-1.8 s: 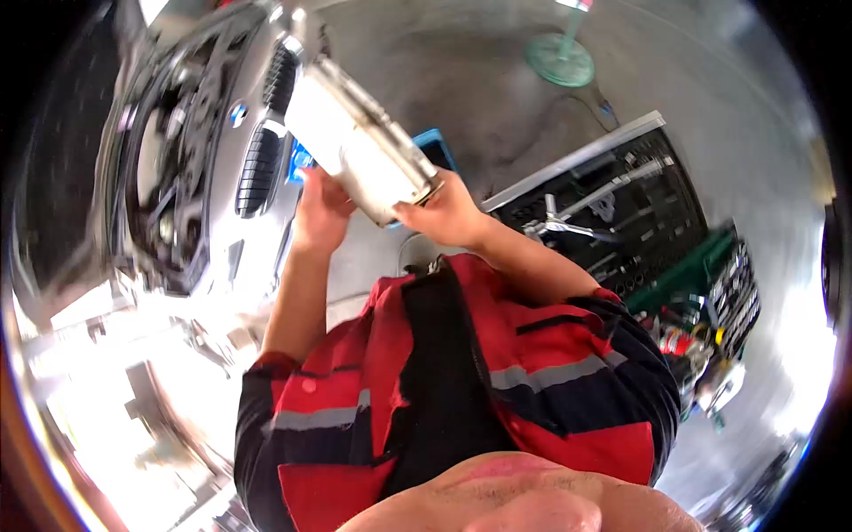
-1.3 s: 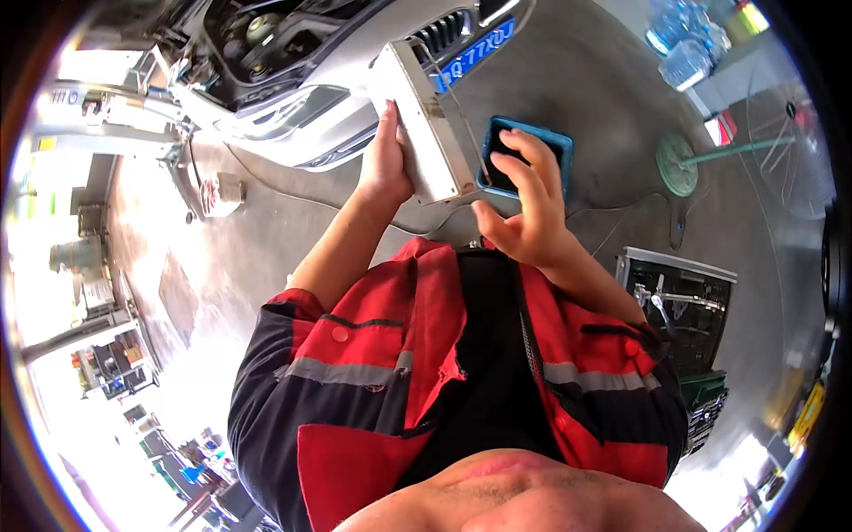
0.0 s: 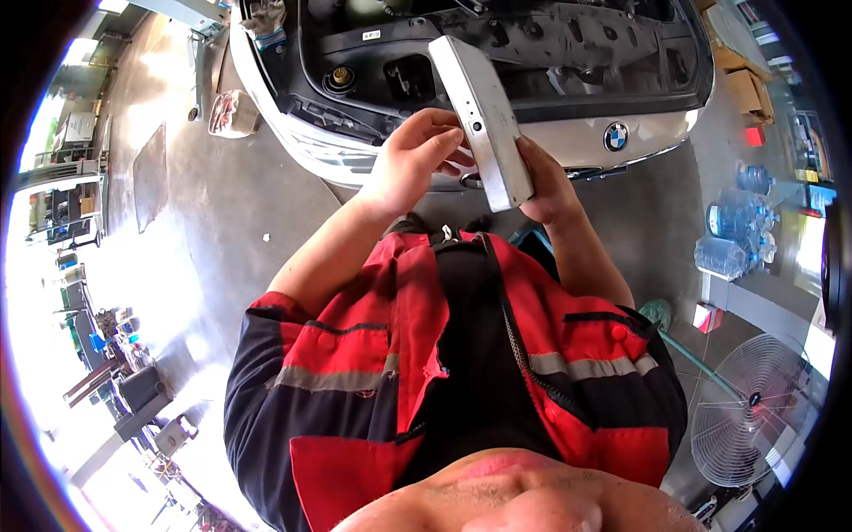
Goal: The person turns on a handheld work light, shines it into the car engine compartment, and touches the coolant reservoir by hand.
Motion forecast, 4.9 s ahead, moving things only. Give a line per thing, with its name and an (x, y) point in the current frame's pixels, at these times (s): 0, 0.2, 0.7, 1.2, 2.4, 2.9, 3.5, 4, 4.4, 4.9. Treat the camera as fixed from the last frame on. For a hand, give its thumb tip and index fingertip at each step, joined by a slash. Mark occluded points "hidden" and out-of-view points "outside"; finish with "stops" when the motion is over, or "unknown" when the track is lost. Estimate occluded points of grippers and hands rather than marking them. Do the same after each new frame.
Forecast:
silver rectangular work light: (482, 122) (495, 95) (543, 50) (526, 14) outside outside outside outside outside outside
left hand: (451, 132)/(466, 123) (464, 95)/(473, 97) (503, 47)/(529, 62) (495, 13)/(519, 23) (404, 9)/(402, 4) stops
right hand: (523, 135)/(491, 131) (534, 115)/(515, 107) (570, 85)/(560, 72) (556, 32)/(548, 26) outside outside outside outside outside outside

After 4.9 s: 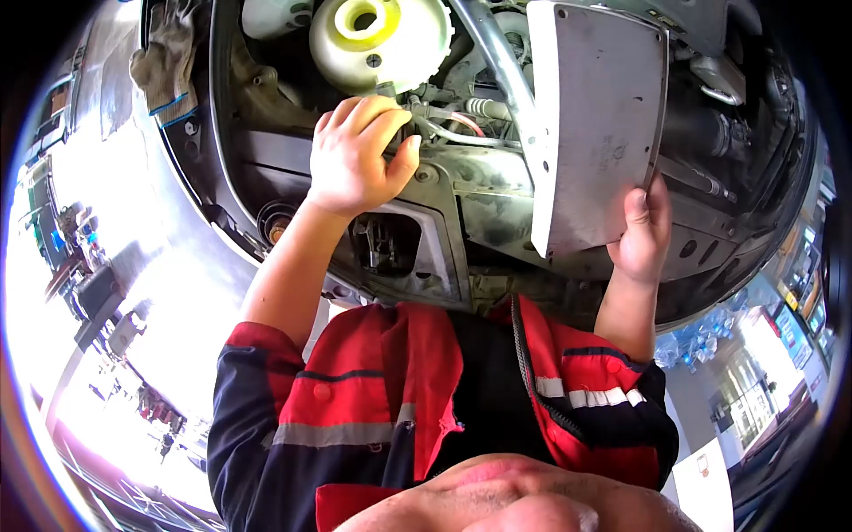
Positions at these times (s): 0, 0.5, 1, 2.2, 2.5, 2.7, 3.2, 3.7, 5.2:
silver rectangular work light: (598, 126) (658, 147) (691, 175) (749, 259) (702, 197) (661, 175) (651, 187) (652, 215) (509, 363)
left hand: (407, 138)/(405, 116) (407, 139)/(410, 116) (412, 137)/(415, 117) (418, 136)/(419, 121) (417, 134)/(414, 122) (417, 139)/(416, 125) (410, 133)/(373, 75) (411, 127)/(387, 87) (449, 419)/(472, 414)
right hand: (642, 192)/(625, 147) (688, 216)/(670, 179) (706, 235)/(700, 201) (741, 299)/(745, 276) (713, 265)/(712, 235) (689, 247)/(682, 212) (679, 278)/(672, 235) (673, 315)/(674, 274) (519, 433)/(516, 411)

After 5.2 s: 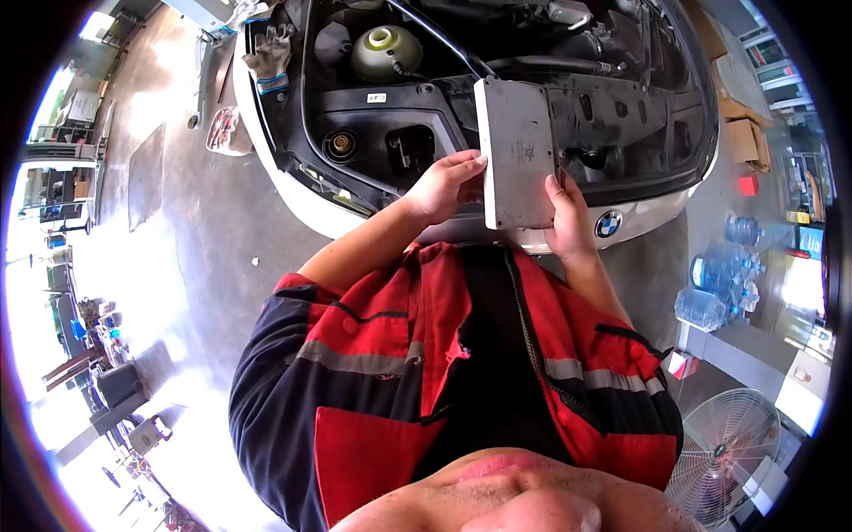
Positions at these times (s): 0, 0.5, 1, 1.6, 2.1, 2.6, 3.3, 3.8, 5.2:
silver rectangular work light: (515, 153) (586, 148) (596, 145) stops
left hand: (481, 154)/(500, 163) (393, 188)/(389, 181) (339, 174)/(334, 166) (326, 182)/(294, 170) (325, 182)/(300, 175) stops
right hand: (551, 176)/(536, 161) (604, 161)/(595, 157) (607, 157)/(612, 163) (627, 176)/(638, 174) (630, 178)/(641, 174) unknown

